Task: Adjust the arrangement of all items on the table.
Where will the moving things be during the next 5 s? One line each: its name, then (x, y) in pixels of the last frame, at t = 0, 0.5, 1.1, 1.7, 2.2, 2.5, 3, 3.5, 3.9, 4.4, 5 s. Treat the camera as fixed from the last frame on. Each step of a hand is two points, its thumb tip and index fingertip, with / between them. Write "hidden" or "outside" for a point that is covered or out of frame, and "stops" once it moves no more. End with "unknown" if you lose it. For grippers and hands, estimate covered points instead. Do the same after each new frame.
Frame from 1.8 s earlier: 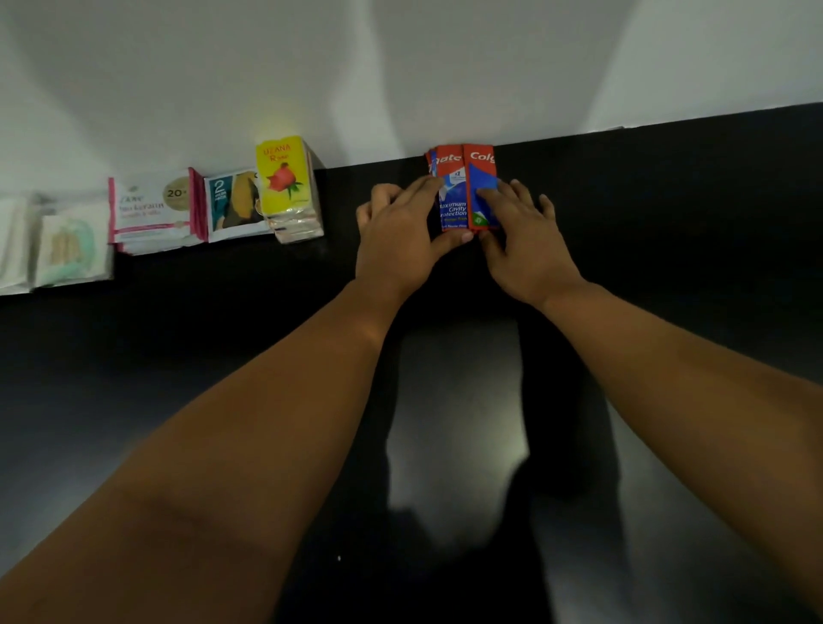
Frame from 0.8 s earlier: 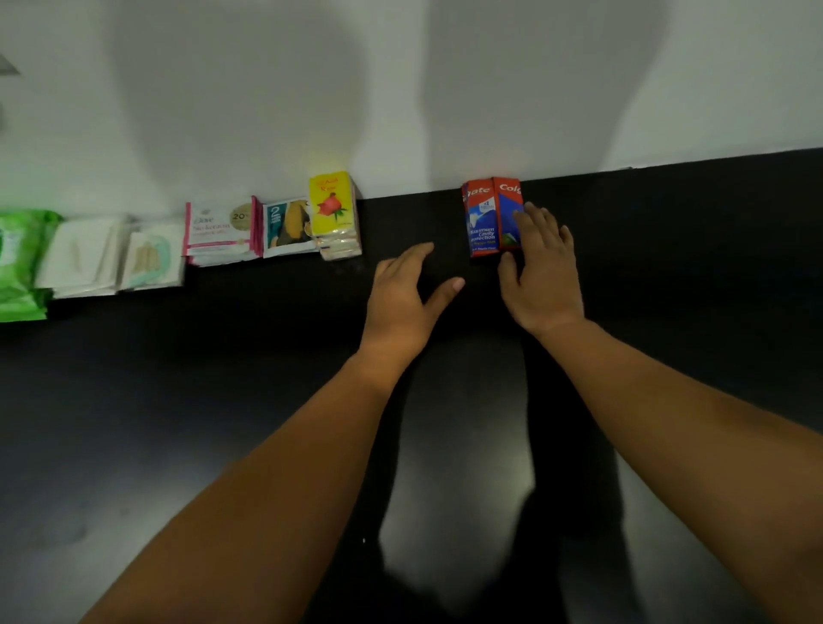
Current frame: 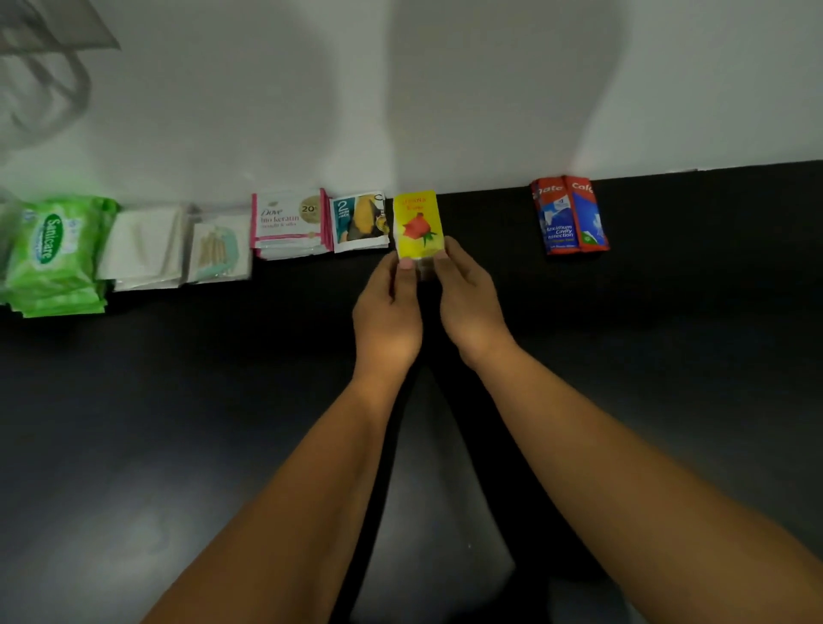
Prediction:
stack of yellow rose-print packs: (419, 229) (489, 288) (506, 208) (505, 191) (503, 199) stops
teal and gold sachets: (360, 221) (360, 221) (360, 221) (360, 221) (360, 221) (362, 218) (365, 229) (403, 302) (411, 316) (416, 264) (427, 214)
left hand: (409, 262)/(423, 251) (472, 326)/(476, 300) (505, 226)/(501, 222) (501, 201)/(507, 204) (384, 231)/(360, 184) (376, 254)/(352, 202) (365, 260)/(355, 211) (396, 333)/(387, 278) (393, 361)/(378, 316) (405, 297)/(399, 275) (415, 240)/(408, 223)
right hand: (434, 253)/(416, 238) (508, 317)/(520, 291) (524, 228)/(515, 212) (514, 209)/(509, 197) (425, 222)/(426, 200) (367, 249)/(373, 206) (381, 252)/(376, 213) (420, 332)/(416, 288) (446, 351)/(443, 311) (443, 307)/(444, 273) (440, 250)/(447, 216)

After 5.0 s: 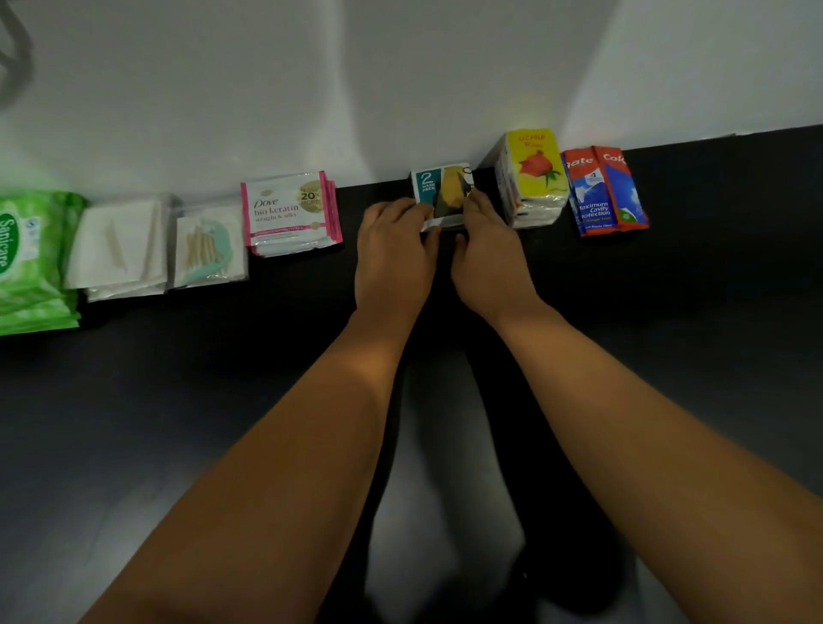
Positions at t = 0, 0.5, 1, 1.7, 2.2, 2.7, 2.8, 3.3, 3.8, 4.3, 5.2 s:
pink and white Dove sachets: (292, 212) (292, 212) (292, 212) (295, 225) (339, 325) (355, 359) (356, 357) (359, 238) (362, 200) stops
left hand: (432, 226)/(423, 207) (435, 219)/(429, 201) (304, 220)/(268, 171) (306, 261)/(292, 198) (348, 372)/(328, 312) (347, 416)/(319, 355) (340, 410)/(320, 366) (342, 284)/(330, 251) (347, 244)/(335, 211) (268, 295)/(252, 268) (211, 302)/(218, 209)
right hand: (461, 236)/(466, 197) (463, 235)/(462, 195) (347, 233)/(348, 191) (327, 254)/(313, 207) (379, 362)/(363, 312) (400, 404)/(386, 348) (402, 397)/(393, 360) (394, 277)/(390, 238) (388, 250)/(397, 208) (374, 270)/(376, 212) (215, 291)/(215, 239)

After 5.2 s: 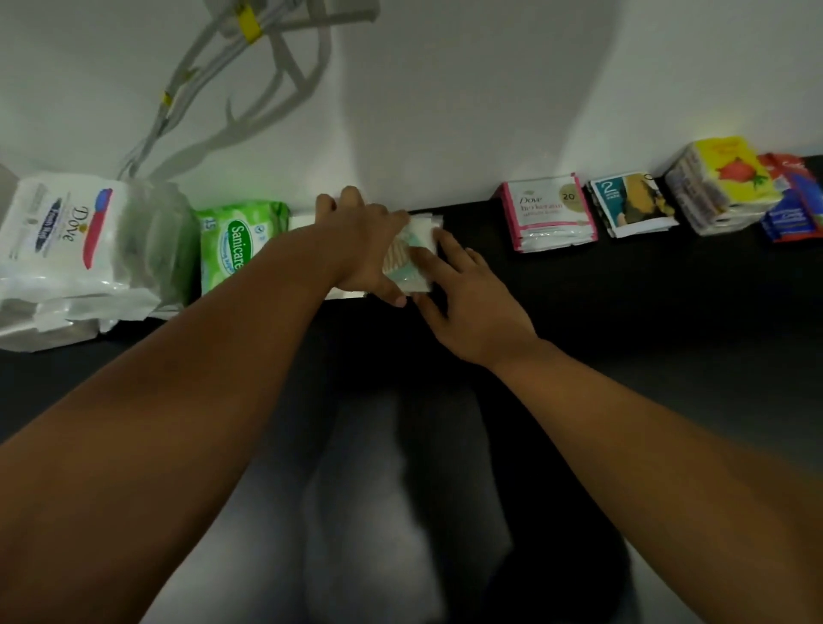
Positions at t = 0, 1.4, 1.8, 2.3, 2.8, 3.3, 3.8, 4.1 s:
clear packets with swabs and teal floss picks: (409, 255) (465, 339) (456, 252) (459, 232) (461, 239) stops
white napkin packets with toothpicks: (321, 257) (321, 257) (321, 257) (321, 257) (321, 257) (327, 252) (331, 261) (358, 315)
left hand: (408, 304)/(405, 217) (468, 394)/(464, 350) (455, 302)/(450, 266) (446, 276)/(447, 244) (373, 292)/(382, 245) (326, 312)/(320, 208) (338, 321)/(326, 237) (371, 376)/(357, 268)
right hand: (418, 293)/(415, 245) (497, 385)/(490, 338) (492, 299)/(483, 243) (487, 278)/(480, 229) (446, 303)/(445, 250) (350, 297)/(347, 242) (361, 300)/(352, 253) (394, 359)/(382, 305)

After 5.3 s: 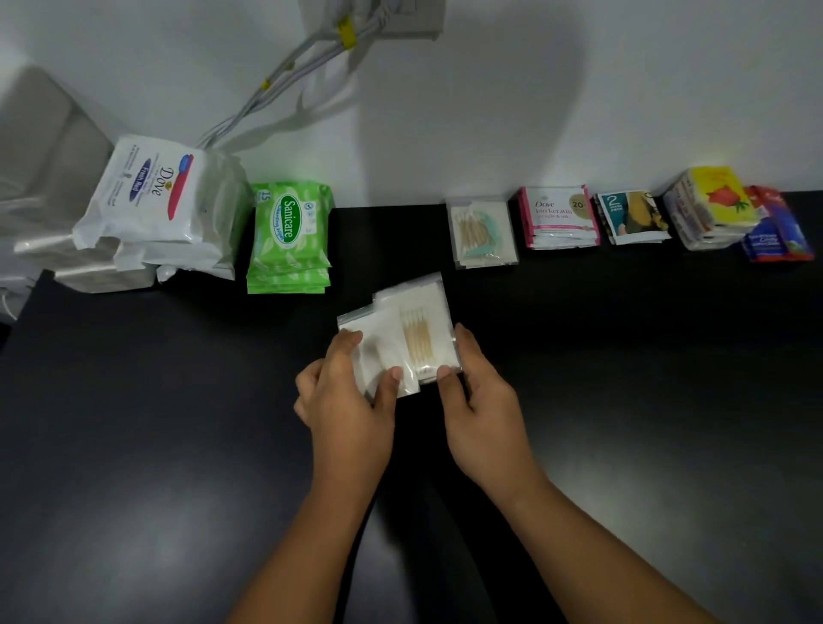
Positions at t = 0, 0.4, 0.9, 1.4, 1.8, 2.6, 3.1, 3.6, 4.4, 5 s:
white napkin packets with toothpicks: (401, 337) (408, 321) (409, 326) (399, 253) (405, 226) stops
green Sanicare wipes packs: (289, 235) (289, 235) (289, 235) (289, 235) (289, 235) (289, 235) (291, 230) (290, 298) (312, 296) (316, 227)
left hand: (397, 370)/(357, 330) (420, 337)/(383, 295) (376, 334)/(346, 306) (384, 276)/(370, 252) (385, 235)/(395, 233) (260, 274)/(240, 252) (262, 264)/(258, 252) (239, 346)/(249, 323) (281, 321)/(293, 295) (296, 256)/(303, 231)
right hand: (444, 367)/(452, 324) (443, 358)/(435, 326) (438, 362)/(447, 315) (420, 281)/(414, 264) (406, 240)/(408, 243) (347, 260)/(357, 239) (297, 253)/(298, 258) (306, 332)/(300, 310) (325, 326)/(308, 298) (309, 248)/(307, 233)

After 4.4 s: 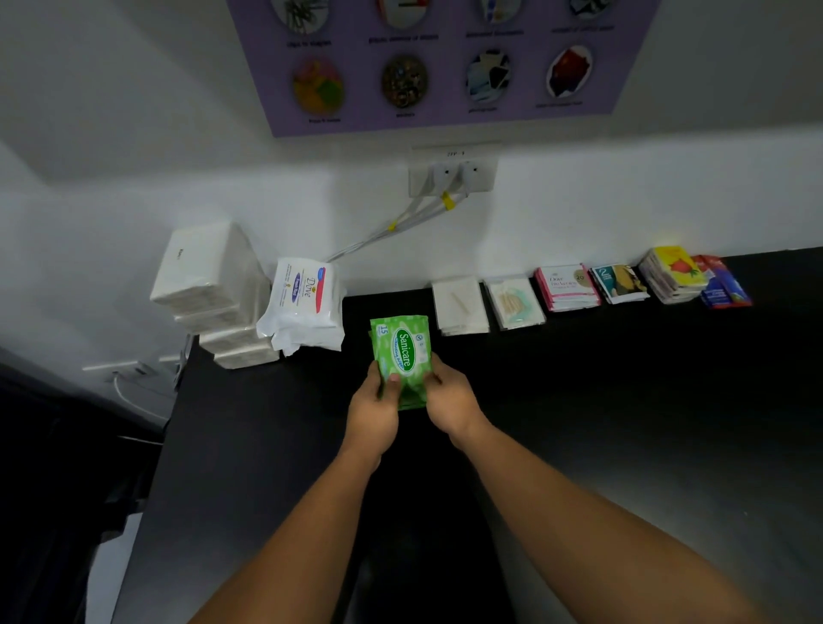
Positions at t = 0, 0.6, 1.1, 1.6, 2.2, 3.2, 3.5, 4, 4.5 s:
green Sanicare wipes packs: (403, 358) (396, 306) stops
white Dove wipes packs: (305, 302) (305, 302) (305, 302) (305, 302) (312, 298) (337, 401) (341, 398) (322, 333) (325, 292)
left hand: (395, 376)/(398, 358) (391, 330)/(393, 311) (386, 332)/(380, 324) (255, 344)/(264, 343) (310, 270)/(304, 291) (327, 375)/(348, 400) (326, 405)/(342, 395) (307, 340)/(324, 337) (311, 290)/(329, 295)
right hand: (425, 378)/(407, 359) (405, 324)/(399, 313) (411, 318)/(411, 312) (328, 302)/(334, 336) (318, 276)/(314, 306) (344, 377)/(330, 389) (365, 396)/(349, 396) (338, 332)/(325, 333) (338, 289)/(326, 295)

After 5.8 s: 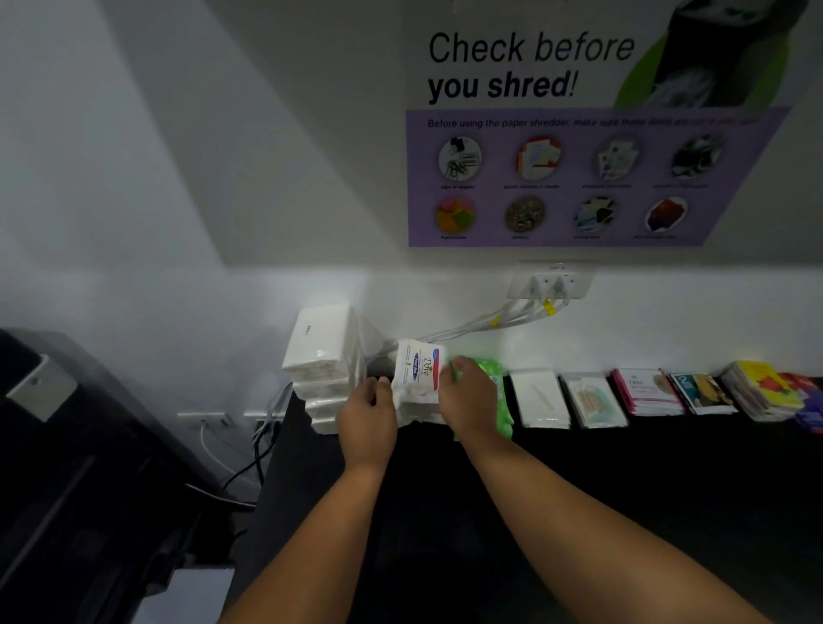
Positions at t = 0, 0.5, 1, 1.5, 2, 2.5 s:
stack of white tissue packs: (325, 360) (328, 364) (334, 376) (333, 436) (336, 418) (344, 373)
left hand: (383, 380)/(393, 395) (263, 339)/(294, 355) (294, 359)/(337, 367) (285, 425)/(337, 429) (291, 416)/(341, 421) (299, 365)/(344, 373)
right hand: (449, 369)/(446, 372) (349, 319)/(352, 345) (358, 356)/(330, 378) (369, 419)/(338, 437) (370, 419)/(342, 434) (370, 374)/(340, 386)

